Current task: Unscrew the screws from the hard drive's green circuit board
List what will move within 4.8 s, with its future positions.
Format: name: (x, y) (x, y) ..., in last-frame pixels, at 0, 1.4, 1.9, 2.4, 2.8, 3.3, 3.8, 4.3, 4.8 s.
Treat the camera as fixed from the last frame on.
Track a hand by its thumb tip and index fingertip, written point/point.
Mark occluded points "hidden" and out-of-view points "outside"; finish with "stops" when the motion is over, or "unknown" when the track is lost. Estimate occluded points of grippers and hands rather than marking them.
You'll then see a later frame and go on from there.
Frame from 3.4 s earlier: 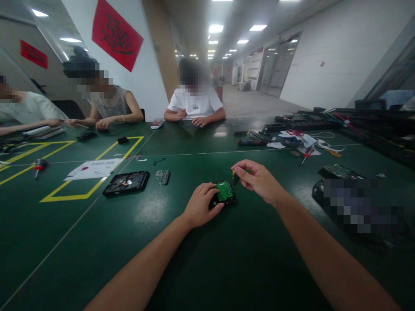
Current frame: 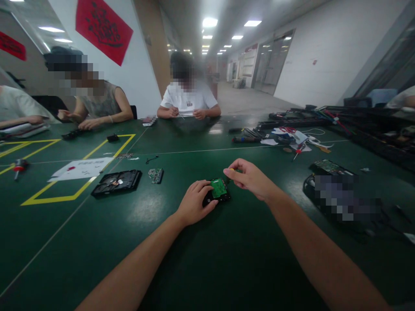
right hand: (224, 169)/(230, 170) (230, 162)/(229, 165) (228, 164)/(226, 167) (229, 163)/(227, 166) (229, 161)/(226, 165) (226, 163)/(226, 167) stops

